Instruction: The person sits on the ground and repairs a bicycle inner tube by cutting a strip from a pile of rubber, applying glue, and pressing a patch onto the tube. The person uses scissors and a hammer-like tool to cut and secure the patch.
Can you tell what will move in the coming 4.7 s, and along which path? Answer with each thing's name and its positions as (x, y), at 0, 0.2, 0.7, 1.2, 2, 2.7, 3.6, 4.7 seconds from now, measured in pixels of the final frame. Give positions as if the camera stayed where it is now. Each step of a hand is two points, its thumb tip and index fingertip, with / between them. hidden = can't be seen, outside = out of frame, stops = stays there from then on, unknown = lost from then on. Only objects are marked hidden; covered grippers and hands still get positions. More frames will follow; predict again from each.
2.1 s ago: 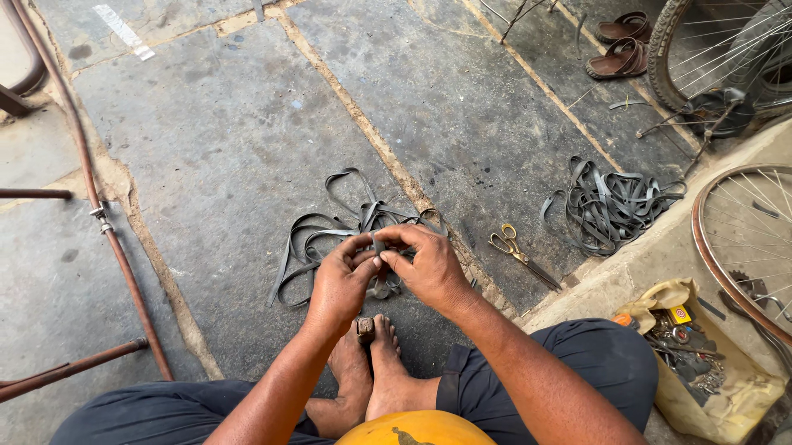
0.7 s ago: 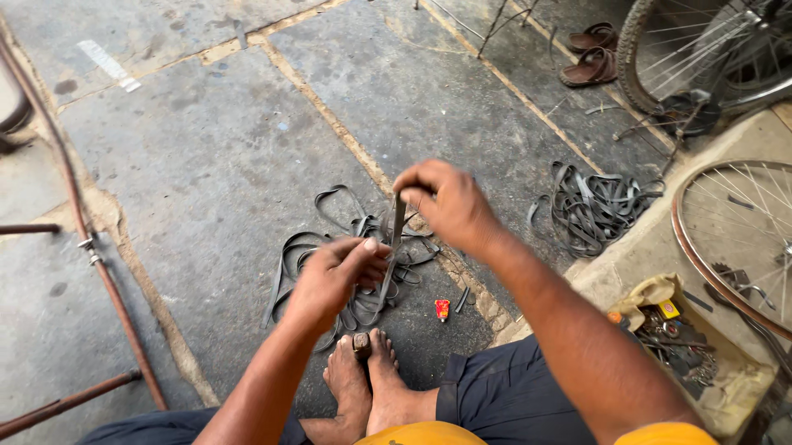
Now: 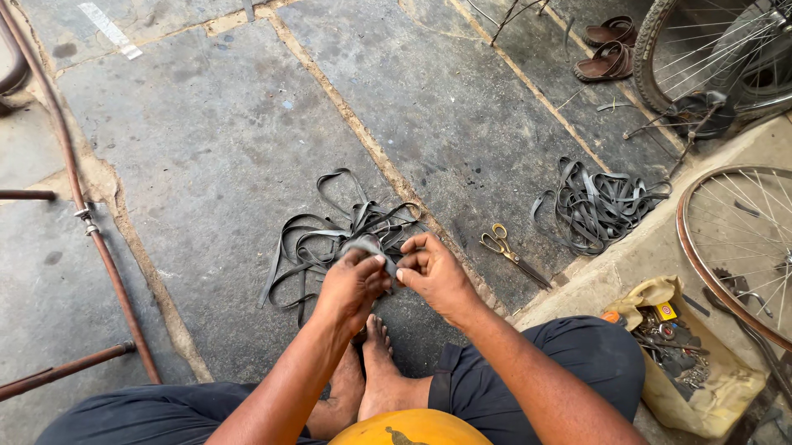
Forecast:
long tangled grey rubber strip: (365, 247) (364, 250) (365, 250) (366, 253) (359, 256) (357, 255) (343, 253) (354, 248)
left hand: (381, 256)/(382, 249) (375, 264)/(387, 275) (378, 271)/(376, 271) (386, 283)/(389, 266) (379, 280)/(377, 266) (370, 282)/(369, 274) (335, 279)/(339, 267) (367, 263)/(369, 251)
right hand: (399, 273)/(403, 250) (399, 280)/(400, 257) (400, 269)/(396, 265) (393, 282)/(394, 282) (390, 280)/(390, 276) (393, 293)/(382, 277) (508, 255)/(509, 244) (511, 268)/(523, 268)

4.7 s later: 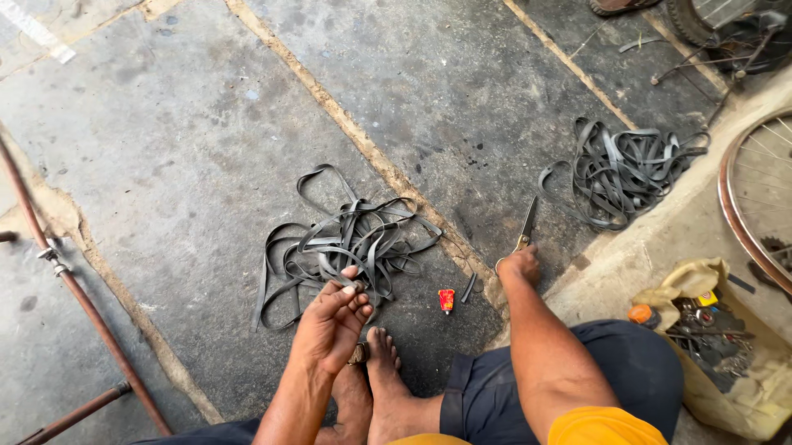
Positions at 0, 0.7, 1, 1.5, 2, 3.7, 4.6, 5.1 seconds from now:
brass-handled scissors: (523, 241) (391, 299) (387, 339) (397, 331) (470, 254) (490, 265) stops
long tangled grey rubber strip: (340, 260) (337, 270) (339, 272) (344, 269) (349, 267) (345, 262) (345, 262) (359, 284)
bundle of grey rubber strips: (622, 173) (622, 173) (622, 173) (622, 173) (622, 173) (647, 171) (635, 193) (635, 193)
dark rectangular block tool: (356, 354) (356, 354) (356, 354) (356, 354) (356, 354) (356, 354) (369, 365) (419, 377)
left hand: (349, 288)/(352, 271) (333, 303)/(330, 286) (346, 305)/(337, 288) (360, 299)/(354, 291) (352, 295)/(356, 295) (305, 324)/(307, 328) (374, 366)/(369, 344) (421, 379)/(429, 361)
right hand: (519, 255)/(532, 252) (384, 340)/(412, 301) (379, 379)/(405, 331) (401, 356)/(412, 328) (457, 277)/(484, 263) outside (407, 303)/(404, 298) (419, 296)/(418, 289)

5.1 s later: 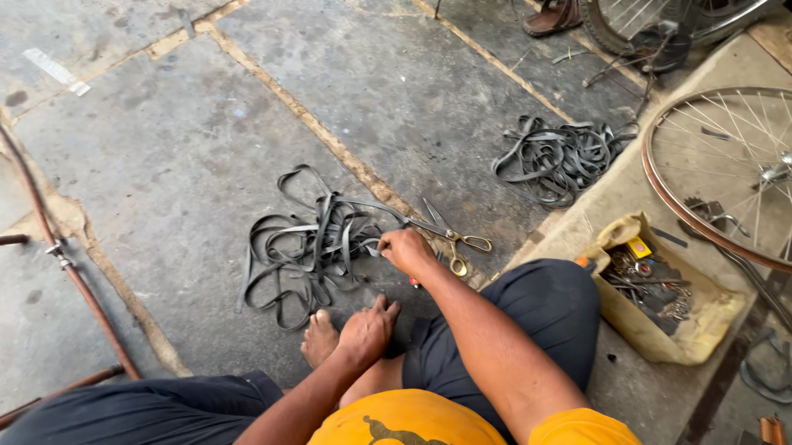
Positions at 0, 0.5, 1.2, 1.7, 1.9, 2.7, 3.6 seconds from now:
long tangled grey rubber strip: (328, 245) (331, 239) (334, 237) (323, 214) (323, 207) (319, 100) (325, 197)
dark rectangular block tool: (381, 315) (380, 297) stops
left hand: (385, 320)/(392, 305) (402, 314)/(401, 309) (362, 237)/(353, 228) (312, 184)/(306, 184) (321, 188)/(314, 182) (112, 127)/(128, 119) (322, 187)/(320, 199)
right hand: (381, 251)/(380, 245) (381, 252)/(380, 248) (367, 237)/(370, 229) (348, 217)/(347, 197) (336, 206)/(338, 188) (506, 47)/(500, 42) (312, 183)/(305, 167)

